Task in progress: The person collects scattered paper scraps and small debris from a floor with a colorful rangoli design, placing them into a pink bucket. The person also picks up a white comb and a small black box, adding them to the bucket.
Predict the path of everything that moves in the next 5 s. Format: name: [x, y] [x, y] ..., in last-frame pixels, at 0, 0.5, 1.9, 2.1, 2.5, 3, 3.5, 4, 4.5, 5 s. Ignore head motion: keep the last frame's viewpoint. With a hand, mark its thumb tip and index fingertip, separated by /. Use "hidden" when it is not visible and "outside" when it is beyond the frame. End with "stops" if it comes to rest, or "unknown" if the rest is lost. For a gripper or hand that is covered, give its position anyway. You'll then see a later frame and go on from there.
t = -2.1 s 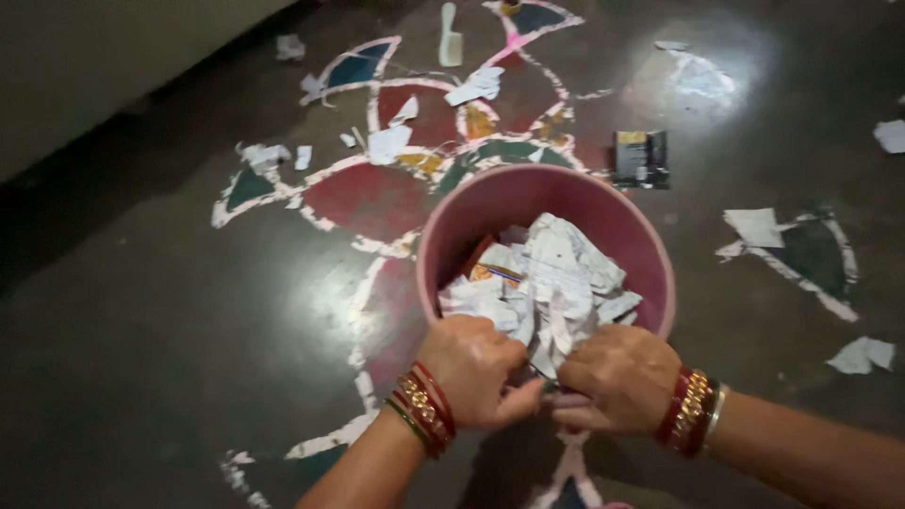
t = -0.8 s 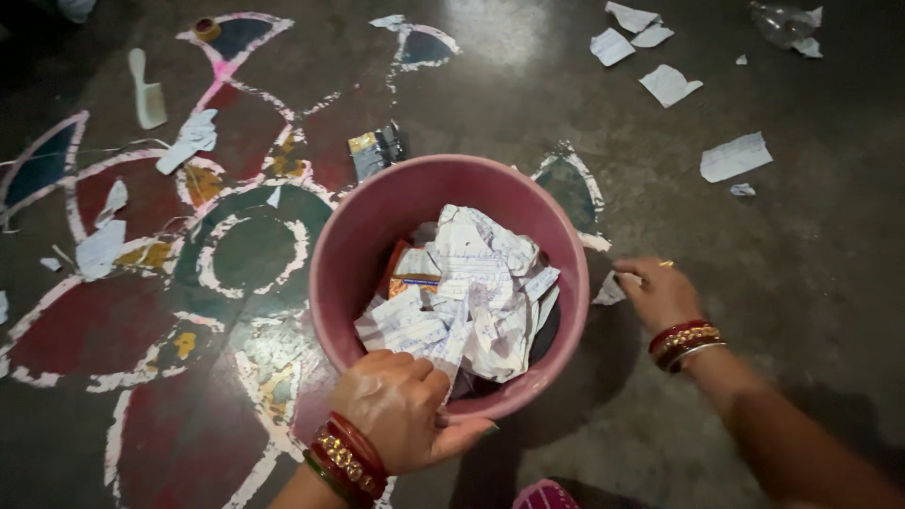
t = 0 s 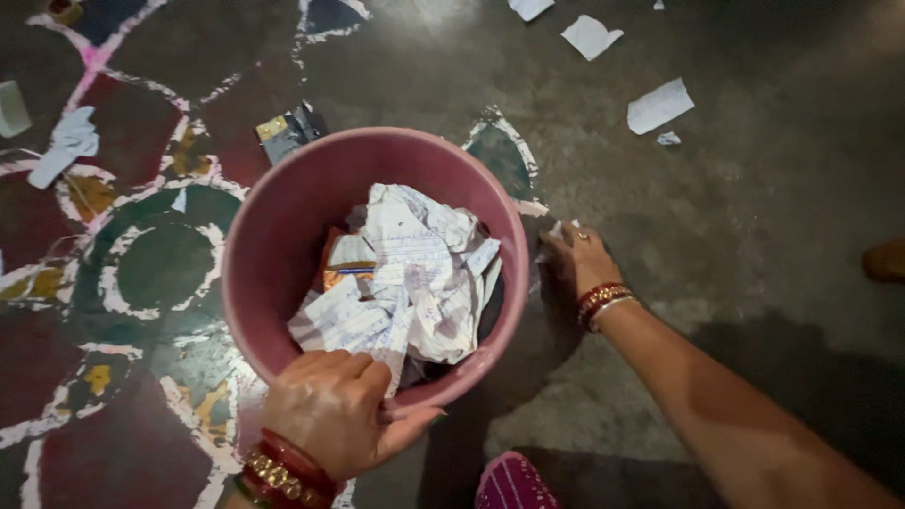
pink bucket: [376, 271] [380, 274] [223, 294] stops
square lined paper piece: [430, 164] [430, 164] [430, 164] [432, 164] [435, 173] [357, 226] [283, 277] stops
left hand: [434, 411]/[370, 407] [434, 404]/[372, 404] [313, 405]/[253, 414] [311, 406]/[252, 416] [310, 403]/[252, 416] [310, 401]/[253, 410] [310, 394]/[251, 415] [304, 405]/[252, 417] [304, 406]/[257, 402] [306, 407]/[251, 412]
right hand: [553, 258]/[542, 236] [569, 227]/[561, 216] [441, 221]/[418, 197] [435, 224]/[422, 197] [440, 228]/[448, 195] [325, 280]/[305, 242] [306, 305]/[316, 299] [283, 316]/[319, 308] [286, 321]/[325, 311] [288, 322]/[329, 305]

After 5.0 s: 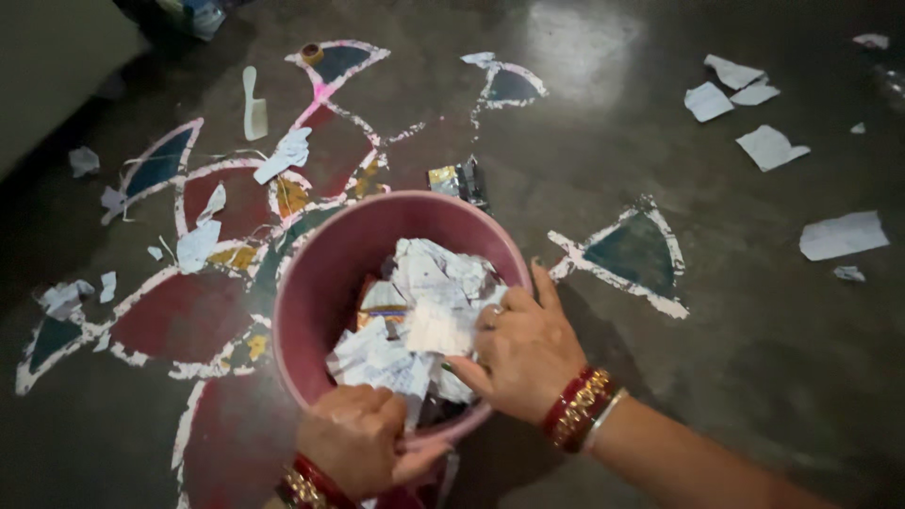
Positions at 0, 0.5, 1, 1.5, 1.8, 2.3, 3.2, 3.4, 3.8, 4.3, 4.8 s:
pink bucket: [403, 318] [322, 284] [282, 256] [286, 254] [285, 254] [284, 256] [299, 235] [300, 234] [297, 233] [292, 231] [290, 228]
black and yellow packet: [458, 181] [458, 181] [458, 181] [458, 181] [458, 181] [458, 181] [458, 181] [450, 182] [462, 189] [297, 119] [263, 200]
left hand: [444, 444]/[396, 431] [357, 388]/[308, 382] [316, 351]/[271, 352] [302, 341]/[269, 353] [297, 341]/[266, 352] [304, 341]/[275, 350] [329, 311]/[300, 325] [330, 309]/[301, 324] [331, 307]/[301, 320] [330, 302]/[304, 315] [318, 302]/[303, 313]
right hand: [452, 363]/[484, 356] [360, 331]/[403, 321] [329, 292]/[370, 296] [343, 296]/[385, 296] [341, 292]/[378, 292] [331, 288]/[349, 281] [445, 254]/[441, 221] [443, 254]/[435, 228] [470, 230]/[473, 212] [347, 199]/[331, 167] [323, 277]/[302, 243]

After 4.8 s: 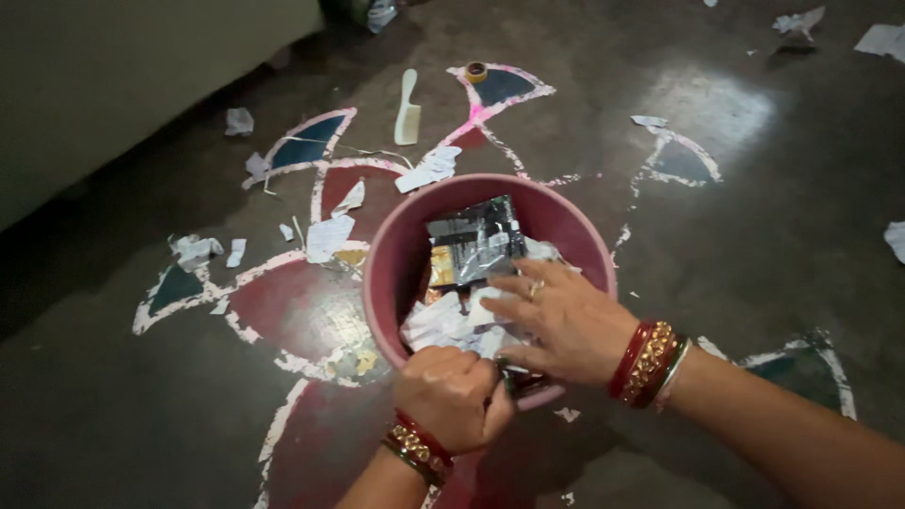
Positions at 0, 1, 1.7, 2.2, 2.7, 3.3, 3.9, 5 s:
pink bucket: [489, 291] [509, 291] [505, 284] [496, 277] [473, 269] [461, 272] stops
large white paper scrap: [330, 238] [330, 238] [339, 250] [323, 254] [300, 208] [404, 317] [416, 319] [453, 291]
long white string: [353, 150] [353, 150] [353, 150] [336, 179] [321, 147] [467, 220] [459, 213] [381, 248]
left hand: [502, 384]/[481, 389] [352, 299]/[332, 264] [341, 279]/[345, 273] [314, 259]/[313, 256] [282, 202]/[287, 182] [393, 275]/[407, 270] [392, 274]/[405, 262] [456, 276]/[467, 273]
right hand: [508, 354]/[490, 306] [521, 428]/[523, 381] [501, 418]/[510, 370] [492, 409]/[503, 366] [477, 384]/[456, 311] [474, 247]/[501, 174] [497, 223]/[487, 212] [493, 284]/[457, 269]

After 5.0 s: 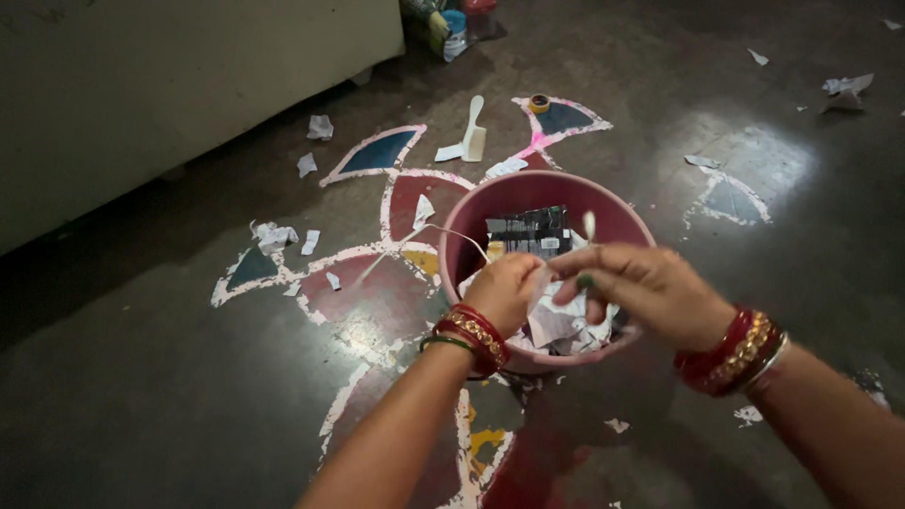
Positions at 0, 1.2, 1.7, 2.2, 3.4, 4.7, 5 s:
pink bucket: [547, 271] [547, 271] [547, 271] [547, 271] [555, 269] [531, 251] [529, 249]
large white paper scrap: [537, 287] [476, 168] [474, 171] [552, 248] hidden hidden hidden
long white string: [474, 243] [530, 201] [533, 257] [565, 239] [573, 240] stops
left hand: [544, 273]/[553, 271] [476, 156]/[483, 149] [453, 137]/[473, 133] [541, 220]/[544, 219] [510, 315]/[501, 310] [361, 307]/[349, 277] [363, 302]/[352, 282]
right hand: [592, 277]/[556, 262] [560, 252]/[533, 270] [554, 265]/[547, 281] [563, 253]/[555, 245] [541, 338]/[526, 311] [509, 362]/[513, 343] [511, 355]/[510, 336]

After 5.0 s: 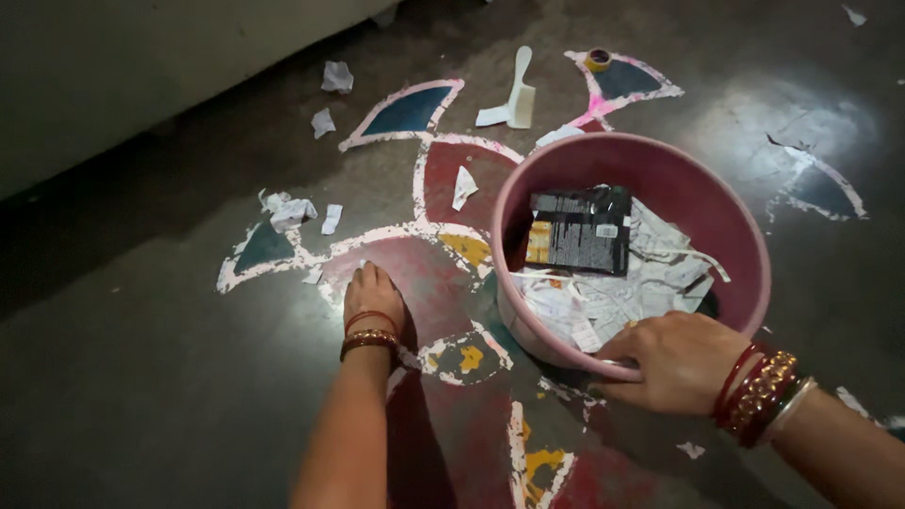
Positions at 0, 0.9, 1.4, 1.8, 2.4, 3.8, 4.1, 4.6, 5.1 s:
pink bucket: [631, 259] [626, 246] [619, 245] [618, 241] [618, 242] [617, 239] [616, 244] [626, 246] [609, 235]
left hand: [392, 291]/[380, 267] [573, 244]/[602, 223] [354, 268]/[331, 238] [342, 303]/[336, 289] [334, 304]/[336, 299] [564, 261]/[574, 257] [565, 260]/[570, 261] [563, 278]/[561, 277] [561, 285]/[551, 282]
right hand: [608, 393]/[596, 362] [593, 375]/[599, 351] [592, 370]/[594, 339] [590, 367]/[592, 340] [589, 367]/[599, 342] [586, 369]/[593, 340] [586, 370]/[588, 341] [585, 378]/[590, 350] [599, 380]/[598, 353]

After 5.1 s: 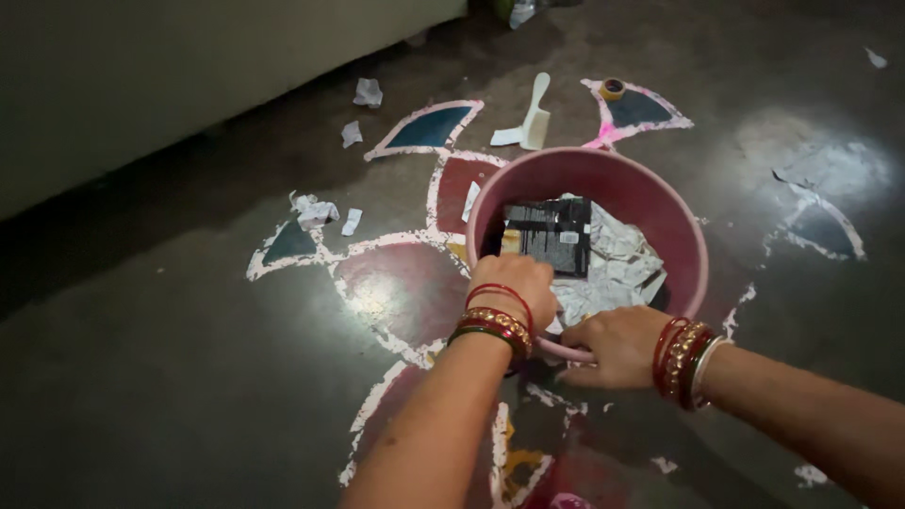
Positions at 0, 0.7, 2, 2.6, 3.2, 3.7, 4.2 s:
pink bucket: [587, 256] [590, 251] [585, 250] [566, 229] [563, 226] [560, 223] [554, 219]
crumpled white paper wad: [317, 212] [317, 212] [317, 212] [317, 212] [323, 219] [330, 222] [419, 141]
left hand: [543, 297]/[536, 294] [536, 299]/[529, 301] [457, 215]/[464, 186] [334, 258]/[324, 228] [333, 252]/[325, 231] [342, 261]/[338, 229] [401, 171]/[404, 156]
right hand: [567, 384]/[573, 361] [568, 386]/[572, 336] [547, 360]/[562, 347] [524, 340]/[534, 327] [525, 339]/[542, 323] [522, 334]/[537, 320] [514, 326]/[531, 317]

